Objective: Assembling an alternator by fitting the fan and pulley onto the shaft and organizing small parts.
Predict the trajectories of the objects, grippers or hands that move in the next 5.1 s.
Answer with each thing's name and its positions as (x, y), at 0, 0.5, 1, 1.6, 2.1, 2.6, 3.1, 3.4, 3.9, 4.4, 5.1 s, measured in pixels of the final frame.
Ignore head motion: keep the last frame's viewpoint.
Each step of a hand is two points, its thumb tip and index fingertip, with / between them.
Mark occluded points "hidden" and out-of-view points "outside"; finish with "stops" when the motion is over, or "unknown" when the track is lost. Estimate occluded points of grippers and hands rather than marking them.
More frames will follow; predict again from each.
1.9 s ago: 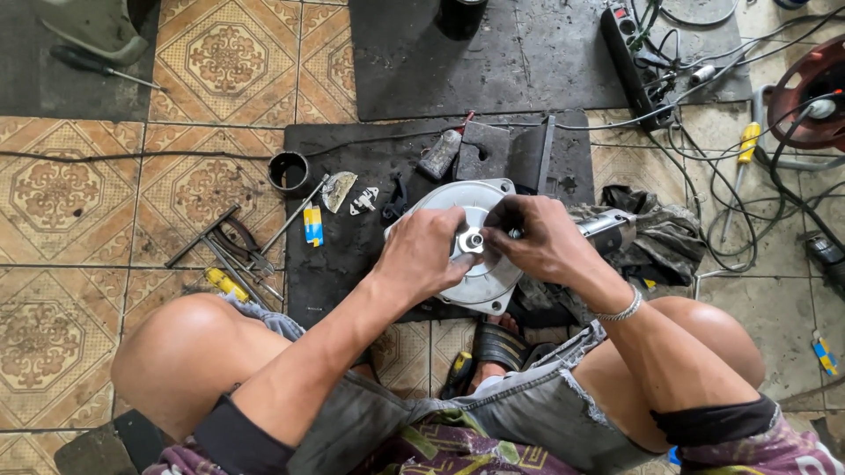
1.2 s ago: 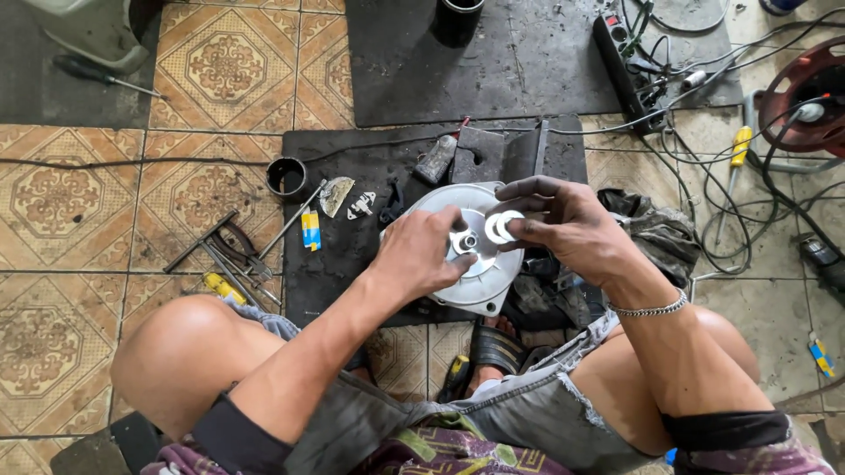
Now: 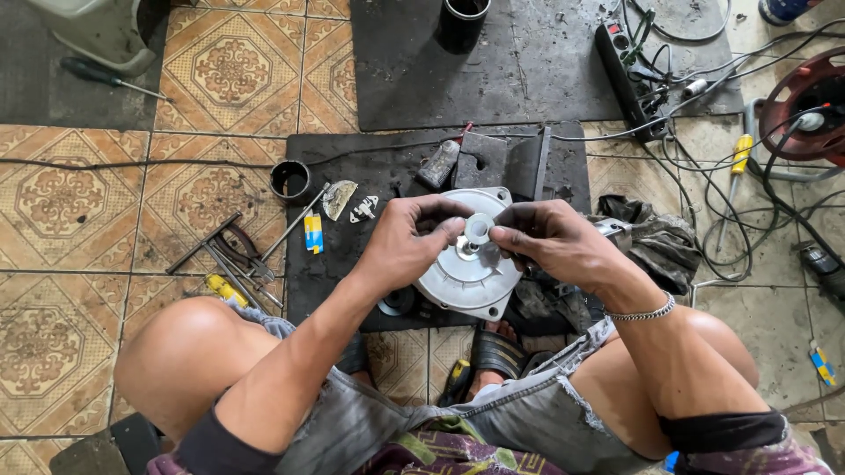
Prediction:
thick silver washer with small hole: (477, 230) (489, 223) (488, 213) (486, 218) (486, 221) (483, 222) (483, 233) (477, 242) stops
thin silver washer with large hole: (482, 227) (495, 222) (490, 217) (488, 219) (491, 220) hidden hidden hidden hidden (519, 223) (501, 226)
left hand: (459, 223)/(471, 214) (477, 232)/(488, 223) (478, 226)/(482, 198) (469, 226)/(469, 185) (467, 217)/(478, 208) (463, 221)/(475, 198) (478, 253)/(481, 197) (470, 259)/(480, 222) (487, 276)/(451, 236) (474, 263)/(465, 231) (480, 258)/(474, 225)
right hand: (487, 234)/(494, 251) (506, 218)/(488, 215) (507, 221)/(511, 200) (509, 223)/(501, 195) (505, 217)/(497, 225) (518, 222)/(497, 215) (500, 220)/(491, 220) (490, 223)/(488, 231) (499, 222)/(494, 217) (519, 226)/(502, 195) (508, 218)/(503, 191)

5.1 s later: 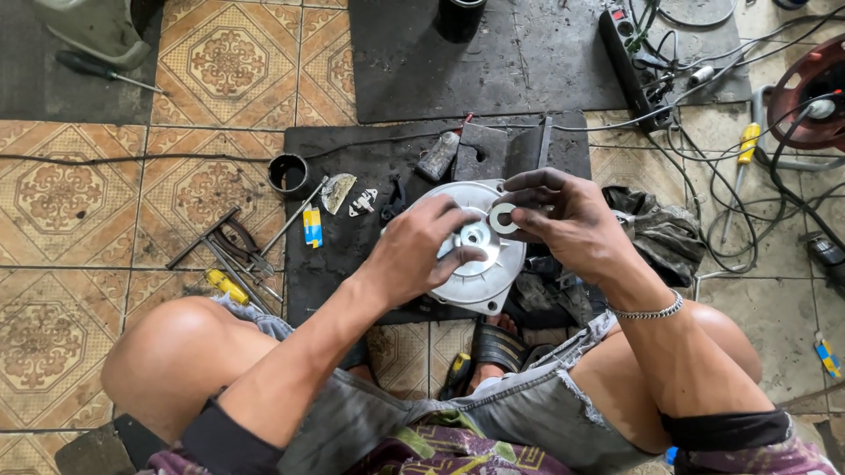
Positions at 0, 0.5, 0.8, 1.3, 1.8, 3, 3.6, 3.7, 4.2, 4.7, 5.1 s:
thick silver washer with small hole: (474, 236) (455, 200) (456, 202) (456, 203) (457, 204) (460, 214) (471, 238) stops
thin silver washer with large hole: (503, 219) (482, 242) (475, 244) (469, 242) (466, 242) (471, 241) hidden hidden hidden hidden hidden
left hand: (481, 252)/(475, 219) (469, 220)/(458, 179) (467, 223)/(459, 180) (470, 225)/(460, 180) (471, 225)/(462, 181) (470, 235)/(466, 195) (478, 254)/(475, 219) (477, 259)/(473, 224) stops
right hand: (510, 211)/(505, 184) (484, 232)/(481, 210) (471, 233)/(473, 211) (482, 255)/(470, 232) (482, 250)/(476, 240) (475, 260)/(488, 233) (498, 256)/(503, 207) (495, 261)/(500, 212) (491, 257)/(492, 224) (485, 235)/(488, 237) (485, 234)/(489, 235)

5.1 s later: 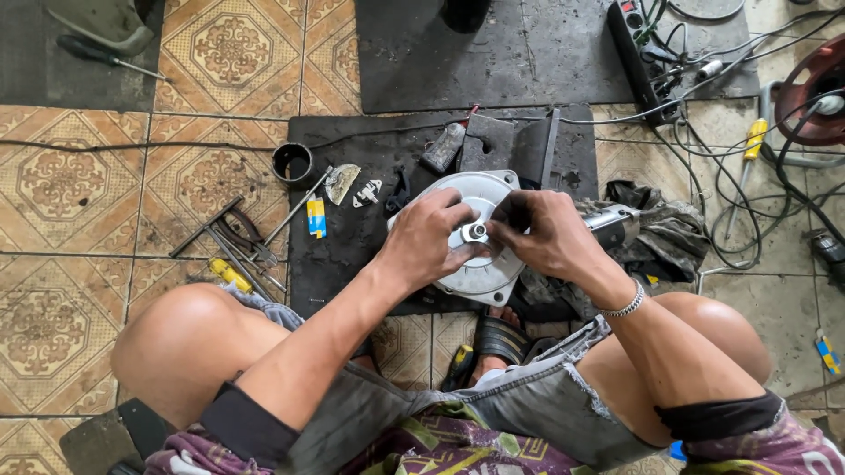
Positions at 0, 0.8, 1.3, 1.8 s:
left hand: (487, 250)/(476, 222) (443, 236)/(454, 187) (368, 203)/(366, 194) (413, 295)/(382, 262)
right hand: (491, 226)/(495, 228) (491, 245)/(477, 214) (468, 247)/(461, 211) (474, 245)/(468, 206)

